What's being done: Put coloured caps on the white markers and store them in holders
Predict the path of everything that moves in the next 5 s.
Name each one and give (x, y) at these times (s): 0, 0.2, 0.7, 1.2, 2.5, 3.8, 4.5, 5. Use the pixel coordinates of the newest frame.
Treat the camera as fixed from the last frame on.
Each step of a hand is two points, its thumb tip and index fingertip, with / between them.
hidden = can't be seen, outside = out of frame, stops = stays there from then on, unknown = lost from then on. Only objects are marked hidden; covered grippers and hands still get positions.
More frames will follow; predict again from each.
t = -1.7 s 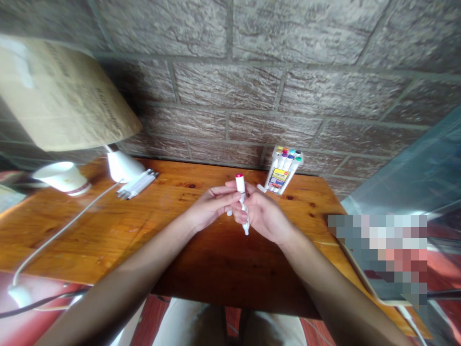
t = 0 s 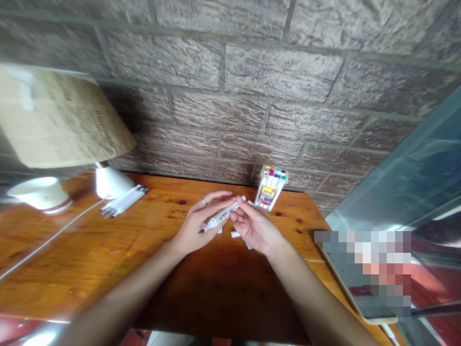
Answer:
white marker with red cap: (221, 216) (217, 214) (206, 188) (211, 192) (214, 198) (205, 208) (198, 220) (198, 220)
white marker cap: (220, 231) (220, 231) (220, 231) (220, 231) (229, 213) (221, 226) stops
left hand: (226, 219)/(237, 201) (228, 215)/(236, 202) (215, 192)/(217, 190) (221, 196)/(215, 193) (224, 201)/(220, 198) (208, 208)/(203, 215) (156, 196)/(136, 192) (136, 195)/(134, 200)
right hand: (234, 198)/(235, 201) (234, 199)/(233, 203) (258, 189)/(256, 190) (255, 195)/(252, 196) (229, 211)/(228, 208) (223, 228)/(221, 226) (226, 225)/(223, 225) (227, 223)/(225, 223)

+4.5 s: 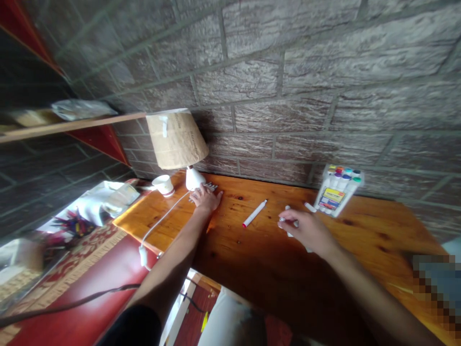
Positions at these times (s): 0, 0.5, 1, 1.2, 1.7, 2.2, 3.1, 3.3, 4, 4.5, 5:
uncapped white marker: hidden (208, 192) (210, 186) (225, 176) (271, 178) (266, 185) (251, 195) (245, 200) (254, 203) stops
uncapped white marker: hidden (215, 193) (215, 193) (215, 193) (215, 193) (215, 193) (215, 193) (215, 193) (218, 191) (253, 182) (250, 179)
white marker cap: (281, 223) (282, 222) (282, 220) (282, 217) (300, 196) (291, 199) (287, 199) (287, 200) (290, 199) (283, 200) (279, 202)
left hand: (221, 190)/(208, 186) (209, 188)/(207, 192) (211, 187)/(210, 189) (224, 178)/(226, 176) (263, 185)/(264, 175) (264, 191)/(264, 175) (260, 199)/(255, 196) (253, 205)/(247, 205) (222, 190)/(219, 190) (254, 184)/(255, 178) (251, 181)/(249, 172)
right hand: (281, 222)/(279, 221) (283, 220)/(280, 220) (282, 221)/(280, 220) (282, 214)/(280, 210) (302, 196)/(299, 193) (294, 202)/(293, 195) (294, 199)/(294, 196) (294, 199)/(295, 196) (295, 198)/(297, 197) (288, 203)/(287, 198) (283, 206)/(282, 202)

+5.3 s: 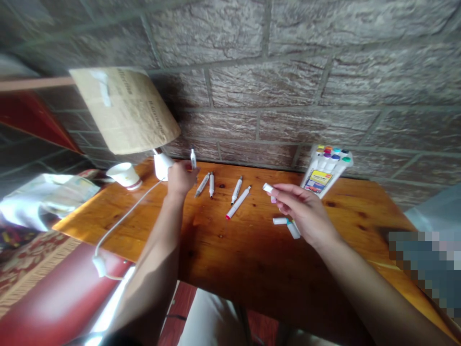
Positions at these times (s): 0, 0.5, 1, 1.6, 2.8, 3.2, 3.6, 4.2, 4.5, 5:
uncapped white marker: (194, 162) hidden hidden (198, 183) stops
uncapped white marker: (212, 185) (212, 185) (219, 183) (244, 165) (257, 168) (256, 171) (249, 168) (276, 197) (276, 200) (273, 195)
white marker cap: (268, 188) (266, 190) (267, 189) (260, 194) (265, 198) (267, 197) (265, 196) (302, 174) (296, 177) (287, 185)
left hand: (200, 169)/(196, 168) (205, 173)/(201, 175) (220, 188)/(218, 188) (237, 174)/(240, 165) (250, 185)/(251, 173) (253, 186)/(254, 177) (249, 180)/(252, 172) (270, 213)/(276, 203) (271, 217)/(274, 209) (272, 208)/(273, 202)
right hand: (272, 192)/(271, 187) (270, 194)/(270, 189) (271, 192)/(270, 188) (264, 199)/(262, 193) (267, 196)/(259, 193) (268, 195)/(260, 190) (267, 195)/(260, 192) (307, 173)/(302, 166) (298, 178)/(294, 169) (283, 186)/(282, 180)

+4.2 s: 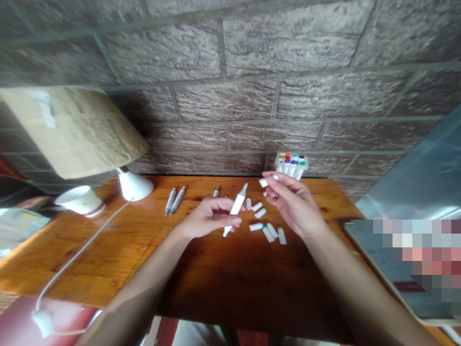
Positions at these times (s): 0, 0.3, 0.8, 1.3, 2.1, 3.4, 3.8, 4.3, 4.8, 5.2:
uncapped white marker: (216, 194) (216, 194) (216, 194) (216, 194) (216, 194) (226, 194) (237, 208) (239, 211) stops
uncapped white marker: (236, 210) (238, 212) (238, 207) (216, 188) (186, 196) (181, 203) stops
white marker cap: (264, 183) (260, 186) (255, 194) (259, 189) (238, 213) (246, 201) (258, 186) (260, 183) (251, 192) (249, 191)
left hand: (241, 223)/(247, 212) (243, 227)/(247, 218) (244, 217)/(245, 211) (221, 193)/(220, 197) (188, 197)/(183, 196) (226, 200)/(228, 190) (237, 216)/(240, 204) (241, 221)/(246, 209) (243, 225)/(245, 211) (243, 225)/(244, 211)
right hand: (267, 182)/(264, 175) (261, 186)/(258, 179) (250, 196)/(251, 189) (257, 187)/(260, 182) (236, 218)/(233, 213) (243, 202)/(245, 198) (259, 184)/(260, 181) (261, 182)/(261, 176) (249, 195)/(247, 186) (244, 203)/(244, 199)

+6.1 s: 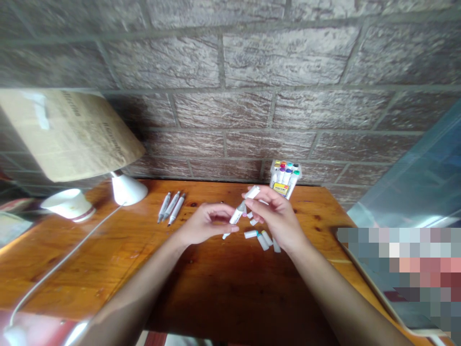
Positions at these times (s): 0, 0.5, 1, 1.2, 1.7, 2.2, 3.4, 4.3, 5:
white marker with red cap: (208, 225) (208, 225) (208, 225) (208, 225) (208, 225) (208, 225) (208, 225) (208, 225) (220, 209)
uncapped white marker: (235, 218) (212, 192) (211, 191) (215, 195) (213, 199) (216, 203) (220, 201) (197, 203) (211, 209)
white marker cap: (253, 193) (241, 203) (234, 207) (235, 207) (233, 209) (234, 212) (245, 212) (239, 216) (235, 224)
left hand: (239, 231)/(240, 220) (216, 196)/(217, 186) (212, 192)/(212, 184) (218, 199)/(217, 189) (222, 205)/(218, 197) (227, 213)/(219, 206) (219, 197)/(225, 191) (202, 206)/(200, 209) (218, 213)/(218, 206)
right hand: (247, 201)/(247, 191) (241, 206)/(243, 201) (234, 213)/(232, 202) (234, 211)/(230, 203) (233, 212)/(228, 206) (230, 218)/(226, 207) (234, 215)/(235, 207) (234, 220)/(231, 215) (232, 224)/(231, 227)

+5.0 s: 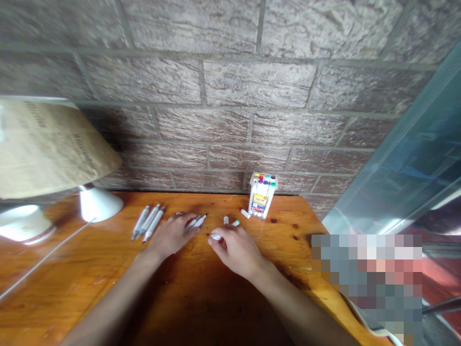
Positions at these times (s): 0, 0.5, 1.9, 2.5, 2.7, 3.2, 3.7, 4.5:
white marker with red cap: (199, 223) (187, 225) hidden hidden (173, 233) stops
uncapped white marker: (192, 223) (183, 223) hidden hidden hidden hidden (171, 228) (171, 228)
white marker cap: (215, 237) (216, 241) (218, 219) (229, 207) (240, 203) (233, 224) (239, 218) (231, 222)
white cap with teal end: (228, 249) (228, 249) (228, 249) (228, 249) (228, 249) (228, 249) (231, 249) (219, 225)
left hand: (199, 226)/(200, 219) (190, 224)/(185, 226) (211, 231)/(213, 216) (204, 216)/(207, 210) (195, 210)/(194, 205) (188, 216)/(187, 218) (236, 250)/(237, 251) (222, 231)/(222, 222)
right hand: (212, 239)/(211, 241) (216, 243)/(212, 243) (213, 225)/(212, 221) (229, 209)/(229, 210) (239, 202)/(239, 199) (230, 228)/(227, 225) (239, 219)/(238, 215) (229, 229)/(226, 218)

